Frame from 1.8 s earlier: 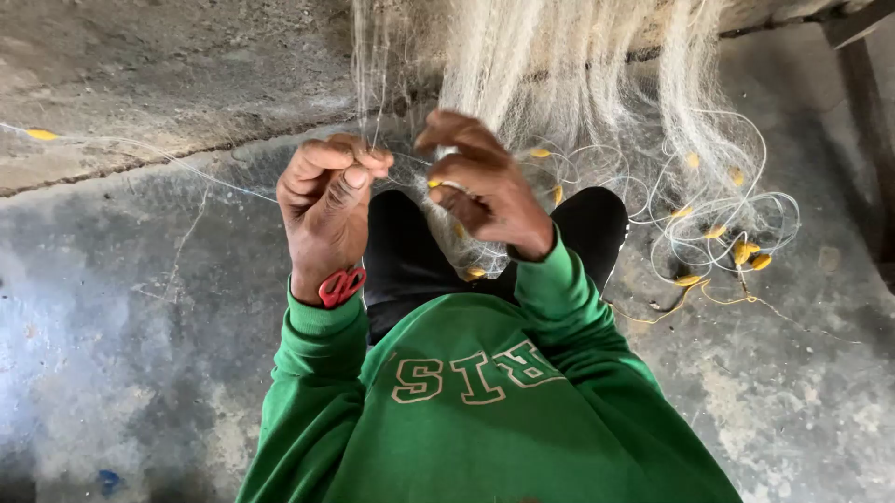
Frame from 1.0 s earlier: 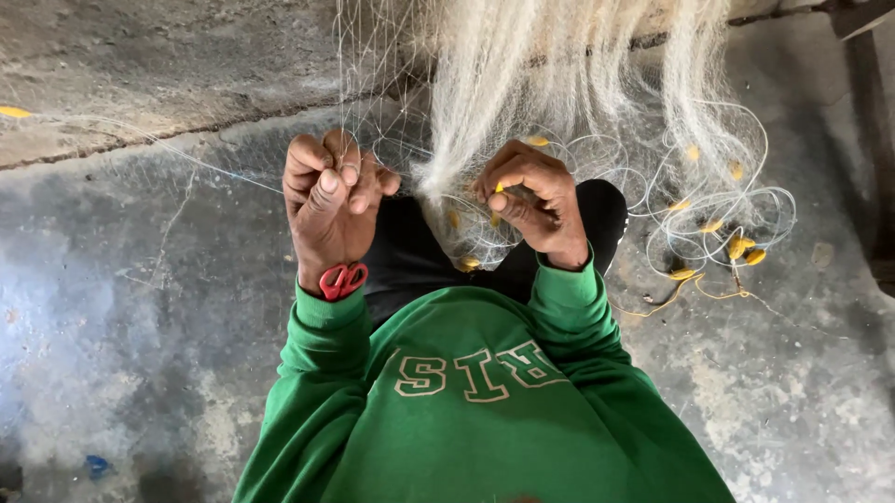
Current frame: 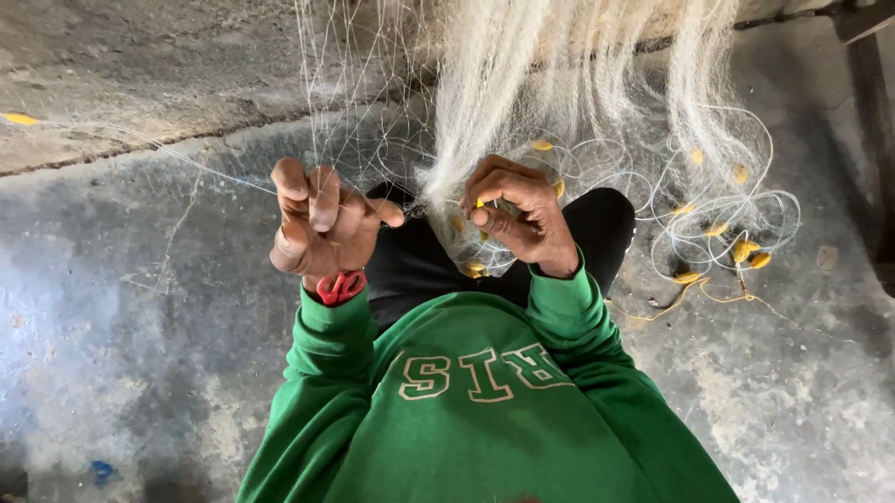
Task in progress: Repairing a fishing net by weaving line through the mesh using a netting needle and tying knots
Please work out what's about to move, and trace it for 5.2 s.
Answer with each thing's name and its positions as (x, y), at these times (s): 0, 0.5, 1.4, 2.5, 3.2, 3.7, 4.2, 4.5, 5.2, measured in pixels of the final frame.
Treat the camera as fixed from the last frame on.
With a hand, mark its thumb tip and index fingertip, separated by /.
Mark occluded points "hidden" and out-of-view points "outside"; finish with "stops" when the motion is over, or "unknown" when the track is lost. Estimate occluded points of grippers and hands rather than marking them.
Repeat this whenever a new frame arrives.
yellow netting needle: (481, 204) (527, 212) (436, 223) (423, 375) (435, 182) (443, 201) (528, 287) (482, 313) (490, 171)
white fishing net with yellow floats: (468, 91) (459, 96) (461, 96) (464, 95) (462, 93) (462, 95) (486, 83) (483, 81) (500, 82)
left hand: (291, 230)/(294, 200) (329, 243)/(304, 197) (349, 235)/(347, 222) (394, 204)/(353, 211) (373, 203)/(383, 209) (385, 194)/(402, 201) (452, 152)/(458, 167) (462, 172)/(451, 169) (449, 181)/(435, 175)
right hand: (473, 213)/(469, 216) (525, 215)/(510, 203) (441, 221)/(436, 221) (412, 411)/(406, 399) (441, 175)/(452, 181) (441, 201)/(445, 199) (501, 286)/(523, 279) (476, 316)/(465, 310) (489, 173)/(484, 162)

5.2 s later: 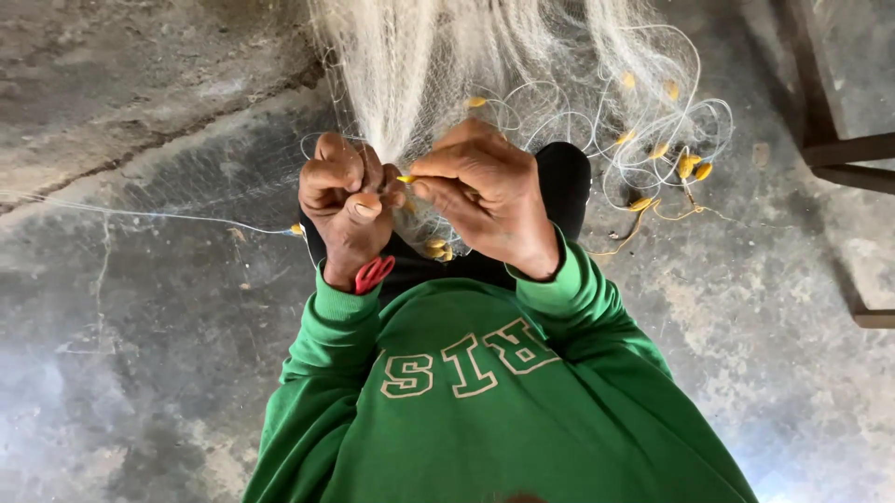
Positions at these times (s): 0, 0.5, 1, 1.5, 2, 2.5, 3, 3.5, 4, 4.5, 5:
yellow netting needle: (413, 180) (385, 196) (375, 199) (367, 211) (365, 210) (369, 240) (552, 288) (368, 161) (330, 239) (342, 373) (363, 197)
white fishing net with yellow floats: (399, 70) (385, 78) (377, 82) (369, 87) (371, 86) (379, 77) (395, 71) (397, 54) (391, 57) (367, 71) (382, 72)
left hand: (371, 199)/(355, 192) (366, 209)/(345, 198) (388, 227)/(344, 216) (371, 235)/(335, 220) (372, 235)/(338, 223) (372, 224)/(376, 222) (322, 193)/(299, 201) (296, 237)/(275, 230) (352, 229)/(349, 224) (344, 228)/(313, 210) (331, 231)/(340, 208)
right hand: (413, 182)/(403, 173) (395, 183)/(392, 196) (390, 185)/(396, 205) (379, 200)/(387, 210) (377, 199)/(385, 210) (376, 229)/(351, 223) (545, 274)/(591, 317) (378, 164)/(383, 158) (347, 231)/(343, 214) (353, 338)/(348, 353) (366, 199)/(372, 194)

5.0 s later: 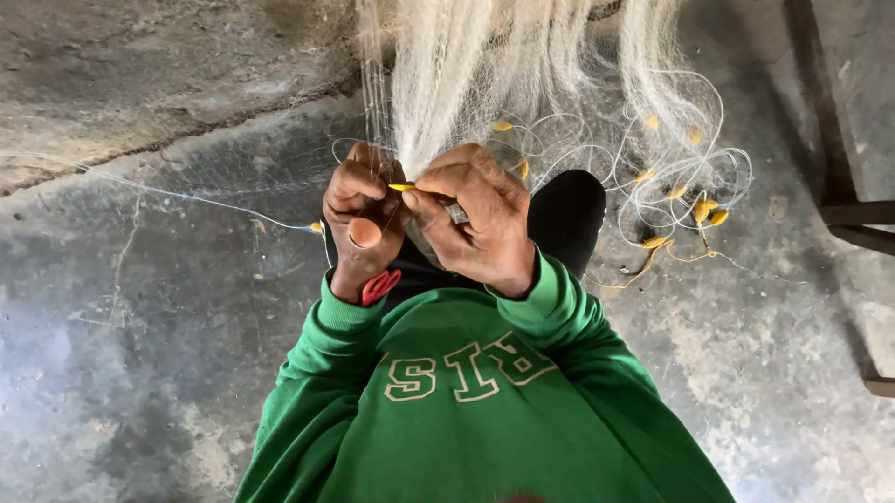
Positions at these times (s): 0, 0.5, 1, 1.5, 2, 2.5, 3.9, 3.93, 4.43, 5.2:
yellow netting needle: (408, 187) (380, 227) (397, 258) (412, 285) (425, 310) hidden (428, 188) (433, 197) (525, 207) (429, 205)
left hand: (370, 219)/(378, 201) (348, 213)/(395, 205) (297, 208)/(334, 205) (278, 212)/(328, 214) (376, 229)/(362, 200) (378, 172)/(395, 184) (381, 153)/(420, 188) (390, 155)/(419, 192) (346, 196)/(361, 205) (293, 214)/(321, 188)
right hand: (411, 190)/(417, 186) (403, 221)/(385, 215) (399, 324)/(389, 323) (421, 313)/(395, 297) (401, 347)/(391, 343) (443, 193)/(389, 168) (435, 190)/(427, 204) (447, 209)/(441, 218) (534, 213)/(522, 206) (428, 204)/(431, 209)

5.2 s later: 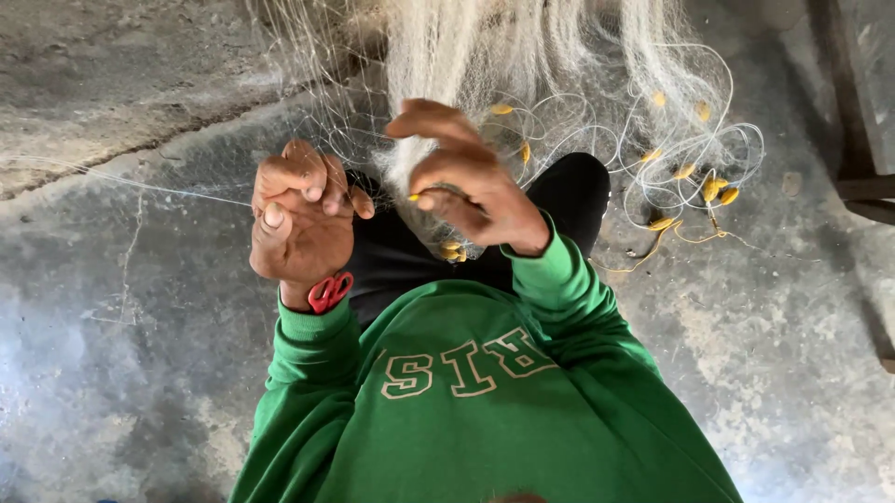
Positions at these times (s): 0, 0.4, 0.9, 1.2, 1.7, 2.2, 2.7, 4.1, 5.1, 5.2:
yellow netting needle: (417, 197) (421, 207) (424, 209) (422, 214) (405, 200) (382, 212) (405, 199) (445, 287) (407, 256) (415, 229)
white fishing net with yellow floats: (427, 73) (420, 75) (413, 77) (410, 84) (404, 89) (393, 101) (401, 103) (397, 101) (404, 91) (406, 88)
left hand: (277, 211)/(305, 184) (262, 224)/(277, 192) (258, 231)/(256, 195) (331, 190)/(302, 179) (296, 188)/(268, 163) (291, 190)/(273, 171) (325, 214)/(308, 199) (318, 231)/(316, 200) (387, 190)/(353, 162) (369, 198)/(347, 156)
right hand: (416, 197)/(420, 202) (425, 209)/(419, 209) (427, 209)/(422, 212) (424, 211)/(418, 214) (408, 199)/(401, 203) (385, 210)/(381, 211) (417, 200)/(401, 199) (455, 303)/(461, 308) (399, 266)/(389, 215) (407, 240)/(402, 199)

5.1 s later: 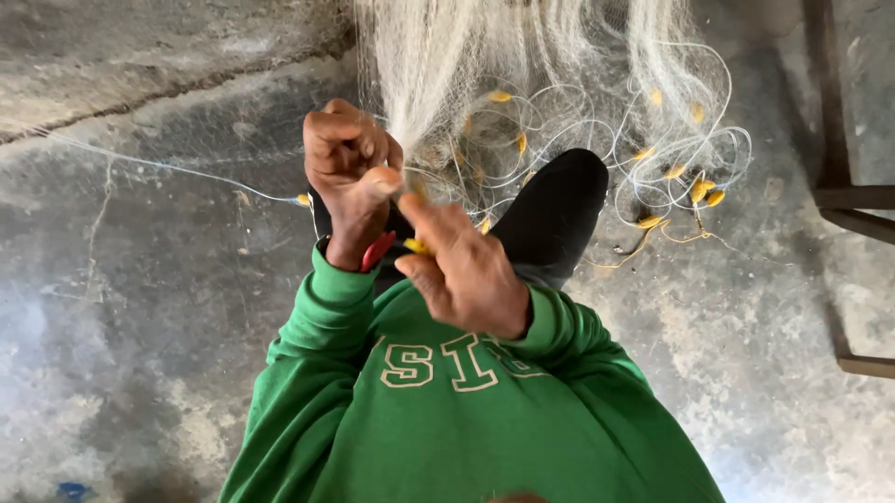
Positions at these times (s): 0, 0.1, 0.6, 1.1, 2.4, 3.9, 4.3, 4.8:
yellow netting needle: (417, 246) (425, 218) (488, 175) (435, 313) (572, 201) (398, 163) (404, 178) (409, 229)
left hand: (400, 175)/(362, 142) (380, 183)/(355, 135) (334, 187)/(351, 141) (308, 176)/(348, 142) (367, 160)/(351, 148) (348, 214)/(343, 155) (352, 217)/(360, 164) (360, 169)/(389, 174)
right hand: (407, 256)/(400, 201) (417, 229)/(413, 185) (479, 178)/(461, 189) (426, 283)/(473, 302) (491, 173)/(474, 167) (404, 165)/(398, 160) (413, 176)/(418, 182) (400, 230)/(402, 231)

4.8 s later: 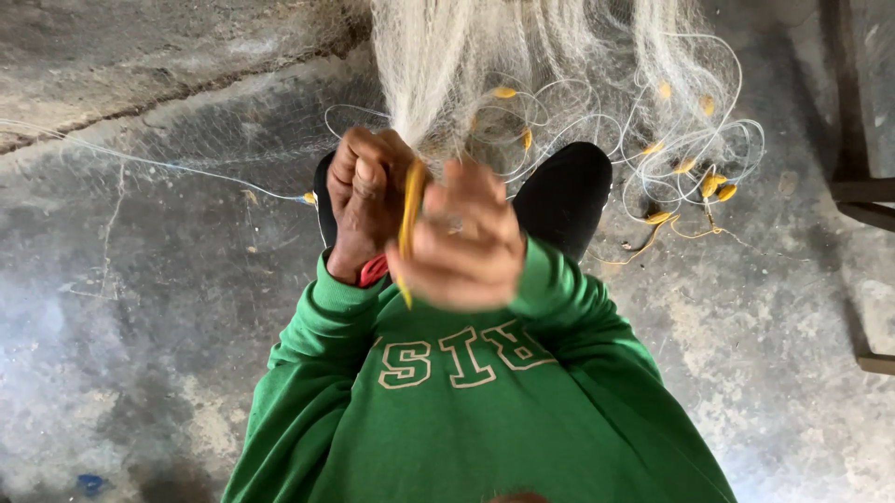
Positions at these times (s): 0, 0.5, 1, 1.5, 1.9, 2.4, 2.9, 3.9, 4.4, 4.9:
yellow netting needle: (408, 231) (450, 239) (462, 251) (494, 300) (443, 245) (386, 182) (408, 277) (436, 173) (463, 174) (453, 178)
white fishing net with yellow floats: (422, 67) (429, 73) (430, 73) (435, 70) (429, 70) (419, 72) (416, 69) (444, 47) (447, 53) (439, 52)
left hand: (360, 171)/(389, 176) (328, 151)/(340, 149) (352, 171)/(338, 166) (375, 203)/(342, 168) (343, 220)/(334, 152) (348, 232)/(354, 170) (331, 169)/(363, 170) (291, 209)/(318, 164) (247, 234)/(271, 182) (244, 259)/(277, 204)
right hand: (399, 231)/(402, 232) (426, 240)/(405, 225) (435, 236)/(410, 232) (445, 310)/(407, 285) (431, 240)/(380, 196) (400, 180)/(392, 187) (405, 289)/(400, 304) (399, 183)/(396, 157) (419, 185)/(414, 155) (406, 197)/(396, 160)

